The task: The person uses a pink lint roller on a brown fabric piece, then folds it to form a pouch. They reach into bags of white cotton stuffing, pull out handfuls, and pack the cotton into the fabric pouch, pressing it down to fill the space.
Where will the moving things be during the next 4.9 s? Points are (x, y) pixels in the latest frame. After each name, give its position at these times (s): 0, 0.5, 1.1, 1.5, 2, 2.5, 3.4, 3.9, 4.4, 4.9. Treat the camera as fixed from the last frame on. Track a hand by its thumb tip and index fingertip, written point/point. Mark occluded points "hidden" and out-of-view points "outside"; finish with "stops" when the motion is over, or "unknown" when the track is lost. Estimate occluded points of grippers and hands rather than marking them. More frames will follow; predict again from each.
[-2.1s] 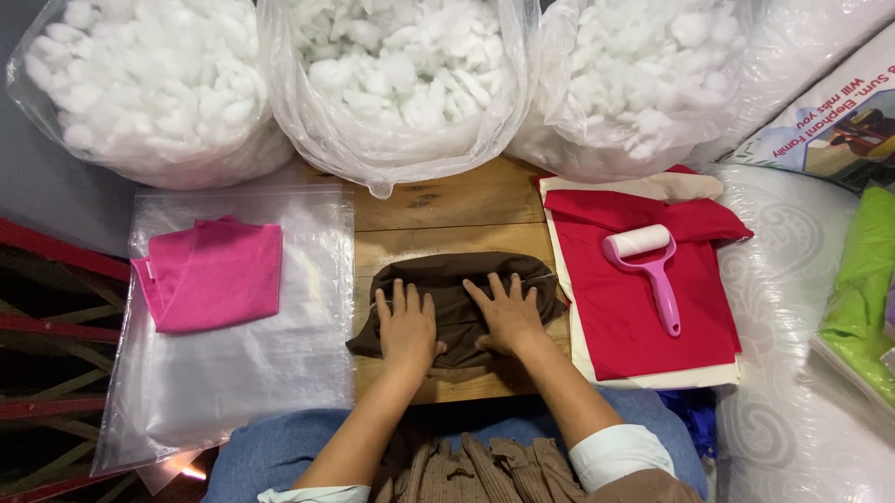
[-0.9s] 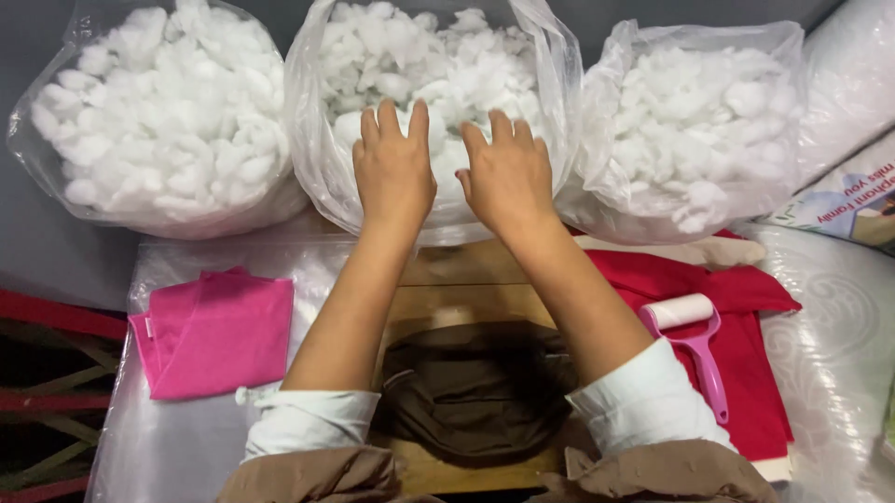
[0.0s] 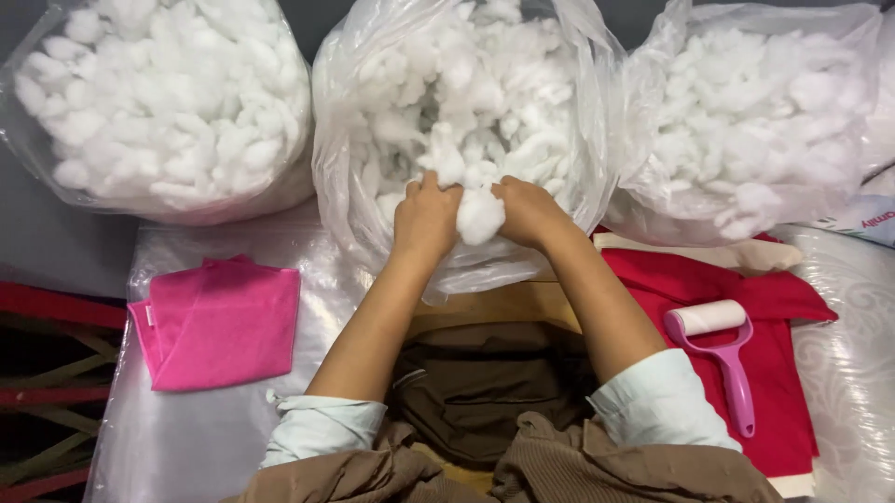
brown fabric pouch: (482, 388) (482, 388) (482, 388) (482, 388) (497, 398) (499, 420) (504, 412) (501, 406) (496, 393) (495, 388)
handful of white cotton: (478, 215) (507, 209) (515, 332) (513, 404) (519, 423) (522, 419) (522, 419) (523, 411) stops
handful of white cotton: hidden hidden hidden hidden hidden hidden (492, 405) (503, 393) (495, 382) hidden
left hand: (445, 225)/(452, 198) (477, 226)/(485, 182) (510, 391)/(517, 285) (496, 405)/(504, 384) (489, 382)/(489, 361) (470, 223)/(462, 129) (477, 416)/(476, 391) (472, 431)/(487, 388) (477, 393)/(482, 369) (521, 418)/(515, 379)
right hand: (485, 224)/(486, 207) (531, 219)/(503, 181) (548, 335)/(537, 312) (549, 415)/(521, 384) (536, 408)/(528, 379) (485, 223)/(510, 126) (538, 413)/(517, 373) (565, 400)/(543, 359) (560, 408)/(547, 364) (535, 402)/(518, 371)

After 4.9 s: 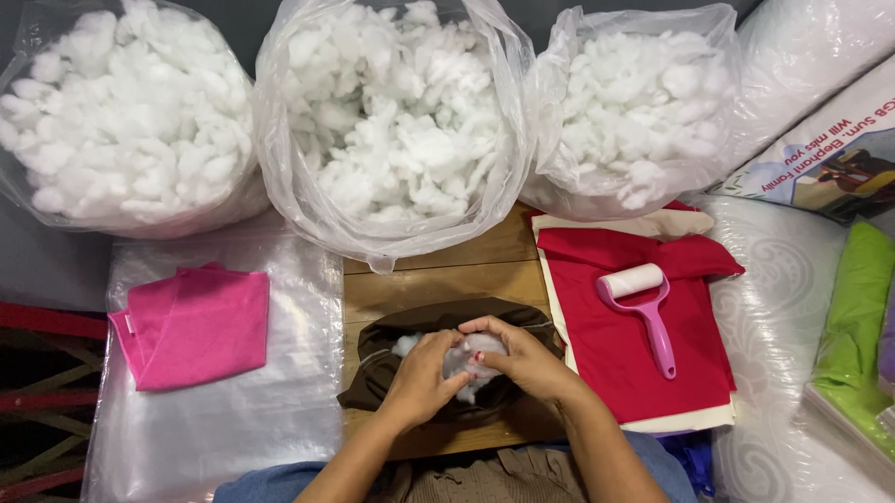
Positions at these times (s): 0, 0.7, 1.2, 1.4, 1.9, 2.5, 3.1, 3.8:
handful of white cotton: hidden hidden hidden hidden hidden (434, 152) (454, 341) (469, 351)
left hand: (470, 376)/(464, 344) (454, 390)/(458, 363) (428, 401)/(417, 386) (421, 397)/(413, 369) (402, 279)/(386, 247) (404, 162)/(407, 161) (436, 359)/(435, 355) (463, 398)/(443, 342)
right hand: (473, 356)/(460, 333) (487, 387)/(480, 357) (502, 356)/(498, 346) (475, 374)/(466, 357) (445, 242)/(443, 199) (445, 158)/(445, 148) (466, 360)/(455, 339) (487, 343)/(497, 352)

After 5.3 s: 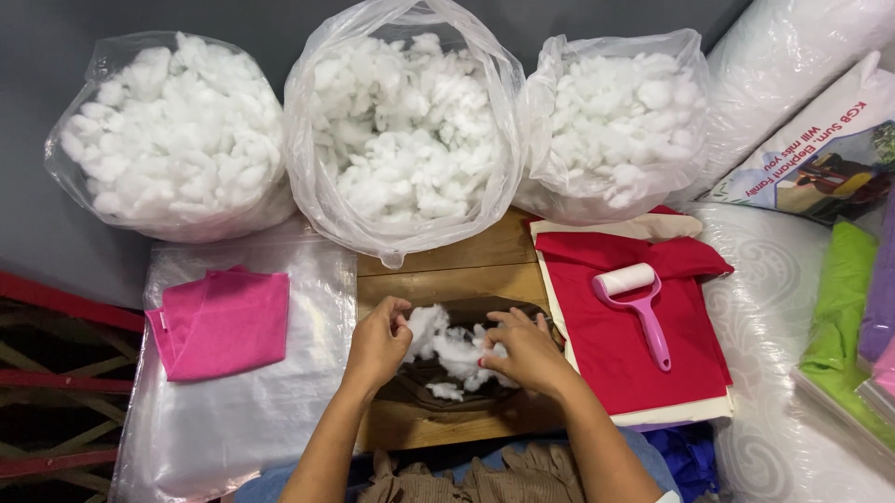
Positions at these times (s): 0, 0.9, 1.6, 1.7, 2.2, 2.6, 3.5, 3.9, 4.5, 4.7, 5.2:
left hand: (402, 329)/(408, 312) (403, 368)/(408, 367) (464, 385)/(448, 351) (458, 361)/(445, 338) (432, 345)/(428, 323) (412, 368)/(413, 360) (455, 362)/(438, 346) (453, 382)/(447, 343) (458, 389)/(451, 346) (460, 357)/(456, 321) (406, 181)/(409, 158)
right hand: (480, 364)/(491, 357) (453, 392)/(431, 384) (501, 348)/(510, 337) (489, 345)/(492, 337) (475, 360)/(472, 349) (492, 378)/(482, 368) (491, 356)/(481, 346) (489, 337)/(488, 322) (485, 396)/(465, 345) (472, 358)/(463, 317) (430, 201)/(419, 149)

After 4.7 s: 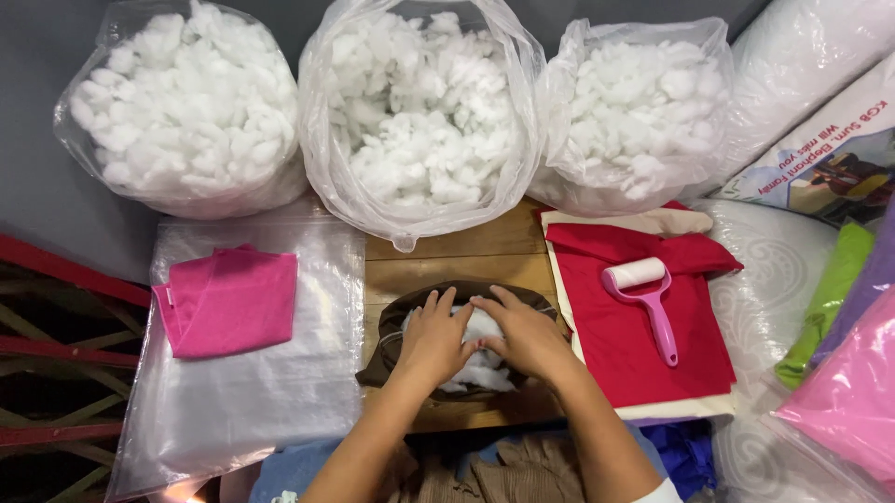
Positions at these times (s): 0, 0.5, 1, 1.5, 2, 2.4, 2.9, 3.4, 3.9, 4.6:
handful of white cotton: hidden hidden (486, 163) (472, 286) (475, 144) (514, 159) (475, 319) (475, 316) (479, 334) hidden
left hand: (473, 343)/(470, 307) (424, 164)/(427, 141) (453, 170)/(455, 167) (463, 314)/(470, 308) (451, 141)/(456, 134) (443, 226)/(438, 202) (457, 293)/(463, 280) (430, 319)/(432, 319) (444, 324)/(450, 325) (486, 385)/(477, 344)
right hand: (486, 344)/(478, 304) (446, 185)/(438, 132) (493, 159)/(491, 153) (493, 313)/(490, 301) (483, 157)/(478, 145) (503, 167)/(508, 156) (489, 337)/(479, 311) (514, 323)/(503, 314) (511, 349)/(502, 337) (531, 304)/(535, 296)

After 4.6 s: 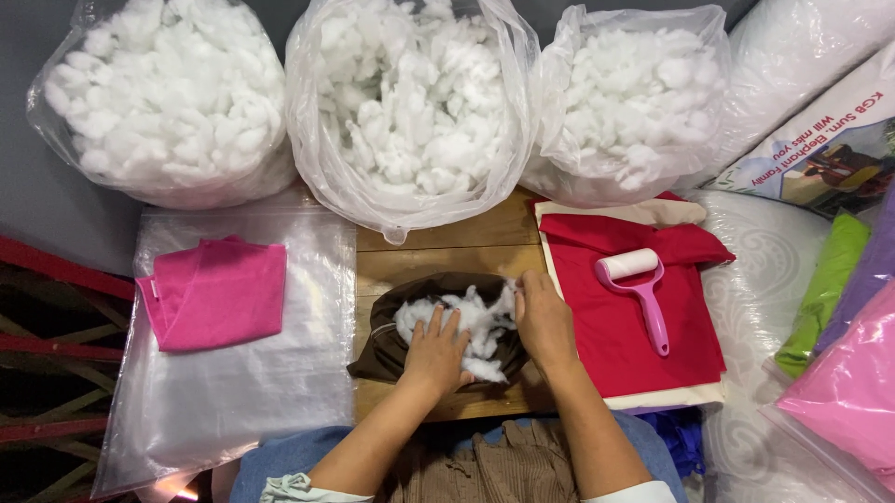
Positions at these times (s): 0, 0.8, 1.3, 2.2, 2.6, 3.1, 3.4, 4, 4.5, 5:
handful of white cotton: hidden hidden hidden (451, 280) (451, 328) hidden hidden hidden hidden hidden
handful of white cotton: hidden hidden hidden hidden hidden hidden hidden (489, 150) (447, 321) (442, 327)
left hand: (473, 376)/(464, 336) (426, 325)/(433, 322) (429, 226)/(421, 196) (430, 296)/(429, 276) (433, 345)/(432, 332) (446, 341)/(433, 340) (403, 171)/(386, 139) (386, 169)/(384, 133) (447, 323)/(447, 298) (417, 348)/(424, 314)
right hand: (518, 295)/(522, 287) (488, 337)/(488, 329) (460, 224)/(461, 189) (452, 296)/(454, 272) (461, 335)/(449, 324) (462, 325)/(460, 308) (426, 170)/(430, 126) (475, 153)/(470, 139) (463, 335)/(446, 319) (462, 329)/(448, 308)

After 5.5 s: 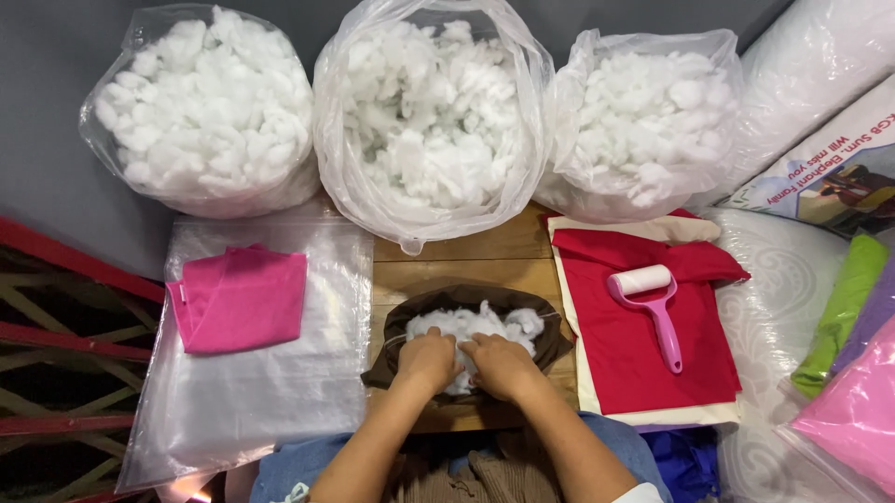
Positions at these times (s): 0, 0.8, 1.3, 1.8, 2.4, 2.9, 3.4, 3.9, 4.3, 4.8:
handful of white cotton: hidden (460, 156) (480, 295) (485, 306) (468, 329) (475, 331) (480, 331) (476, 329) (461, 338) (478, 336)
left hand: (456, 360)/(447, 347) (446, 172)/(443, 140) (473, 305)/(452, 273) (470, 329)/(483, 304) (435, 330)/(443, 303) (444, 331)/(448, 277) (437, 316)/(447, 291) (480, 363)/(467, 331) (415, 357)/(415, 332) (442, 342)/(449, 323)
right hand: (475, 379)/(464, 348) (476, 165)/(467, 151) (507, 317)/(495, 303) (514, 286)/(517, 264) (498, 356)/(494, 332) (501, 328)/(502, 310) (523, 310)/(520, 287) (499, 340)/(494, 319) (481, 370)/(484, 318) (511, 354)/(506, 304)

